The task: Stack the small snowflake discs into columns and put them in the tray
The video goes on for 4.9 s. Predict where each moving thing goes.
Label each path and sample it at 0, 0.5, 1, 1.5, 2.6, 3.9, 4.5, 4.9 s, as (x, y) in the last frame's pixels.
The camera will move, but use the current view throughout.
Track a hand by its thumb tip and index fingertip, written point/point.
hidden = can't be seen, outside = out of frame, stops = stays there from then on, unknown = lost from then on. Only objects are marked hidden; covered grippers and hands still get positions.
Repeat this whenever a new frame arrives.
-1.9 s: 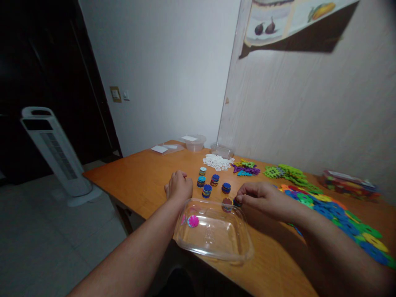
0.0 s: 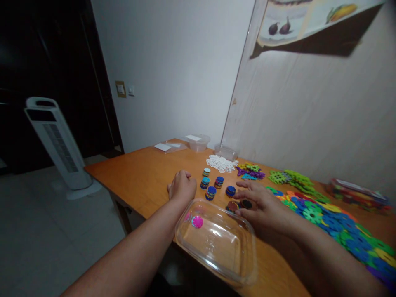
brown snowflake disc: (232, 205) (232, 205) (213, 213) (195, 222) (193, 220) (193, 220) hidden hidden
yellow snowflake disc: hidden hidden hidden hidden hidden (202, 222) (200, 218) (196, 216)
right hand: (237, 210)/(234, 200) (235, 211)/(232, 207) (218, 214)/(214, 215) (203, 224)/(205, 227) (230, 196)/(228, 199) (208, 228)/(206, 226) (211, 225)/(214, 233) (208, 227)/(210, 236)

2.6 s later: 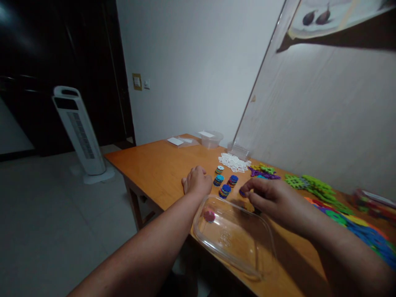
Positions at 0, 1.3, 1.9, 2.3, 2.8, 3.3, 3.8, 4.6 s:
yellow snowflake disc: hidden (217, 218) (214, 213) (210, 211) (210, 211) (210, 211) (210, 211) hidden
pink snowflake disc: hidden hidden hidden hidden (248, 208) (248, 206) (224, 209) (210, 210)
right hand: (249, 195)/(245, 199) (225, 225)/(222, 222) (226, 222)/(229, 230) (224, 223)/(225, 232) (254, 203)/(251, 202) (250, 212)/(250, 211) (229, 215)/(230, 215) (224, 226)/(222, 233)

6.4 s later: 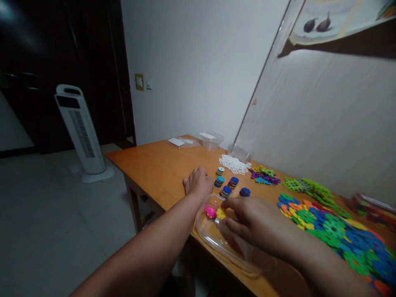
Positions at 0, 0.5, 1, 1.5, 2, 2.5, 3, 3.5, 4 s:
clear plastic tray: (231, 234) (231, 234) (231, 234) (231, 234) (231, 234) (257, 247) (261, 254) stops
orange-yellow snowflake disc: (221, 214) (213, 213) (210, 212) (210, 212) (210, 212) (227, 223) (233, 225) stops
left hand: (206, 178)/(207, 177) (207, 178)/(207, 177) (207, 178)/(207, 177) (207, 177)/(206, 176) (207, 176)/(207, 176) (206, 176)/(206, 176) (234, 177)/(236, 177) (252, 203)/(252, 204) (248, 211)/(249, 208)
right hand: (228, 221)/(226, 217) (228, 223)/(232, 231) (253, 203)/(247, 203) (260, 206)/(256, 208) (267, 209)/(270, 217) (277, 232)/(276, 237) (283, 222)/(291, 238) (284, 217)/(294, 234) (282, 213)/(291, 229)

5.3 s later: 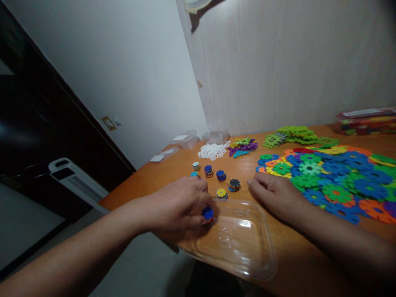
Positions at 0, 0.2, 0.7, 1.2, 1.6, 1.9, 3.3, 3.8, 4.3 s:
blue snowflake disc: (207, 213) (211, 220) (221, 224) (222, 222) (221, 223) (221, 223) (221, 223) hidden hidden
yellow snowflake disc: (222, 192) (222, 192) (222, 192) (222, 192) (222, 192) (222, 193) (222, 215) (222, 222) (220, 221)
left hand: (207, 221)/(213, 215) (212, 228)/(216, 220) (220, 229)/(221, 223) (217, 230)/(211, 232) (216, 195)/(219, 195) (219, 196)/(223, 189) (220, 222)/(222, 213) (222, 228)/(221, 221) (218, 192)/(219, 188)

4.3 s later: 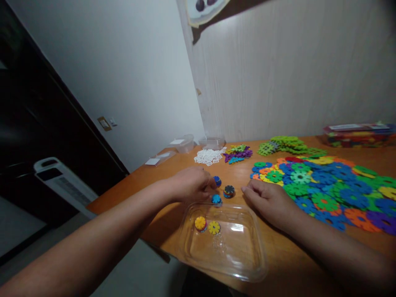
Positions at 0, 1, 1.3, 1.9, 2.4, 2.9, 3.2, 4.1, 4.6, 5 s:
light blue snowflake disc: (216, 198) (213, 195) (215, 221) (217, 228) stops
left hand: (213, 198)/(214, 194) (211, 201)/(212, 196) (215, 229)/(215, 221) (214, 237)/(205, 238) (211, 225)/(206, 227) (211, 200)/(218, 192) (211, 203)/(219, 195) (214, 206)/(220, 195) (214, 210)/(219, 197) (215, 210)/(220, 197)

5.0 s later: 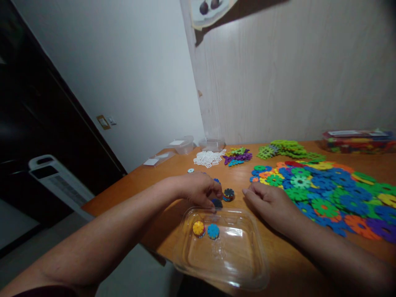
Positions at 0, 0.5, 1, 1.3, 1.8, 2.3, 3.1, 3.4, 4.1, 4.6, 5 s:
dark gray snowflake disc: (217, 202) (215, 198) (213, 227) (214, 233) (215, 234) (213, 229) (213, 229) (213, 229) hidden hidden hidden
blue snowflake disc: hidden hidden (215, 204) (215, 204) (215, 204) (215, 204) (215, 202) (214, 201) (213, 229) (214, 231) (212, 228)
left hand: (214, 213)/(219, 200) (213, 207)/(216, 199) (212, 237)/(215, 227) (215, 240)/(217, 232) (220, 245)/(217, 232) (218, 225)/(212, 222) (210, 210)/(217, 200) (210, 207)/(215, 199) (215, 239)/(211, 229) (214, 239)/(208, 232) (214, 214)/(208, 212)

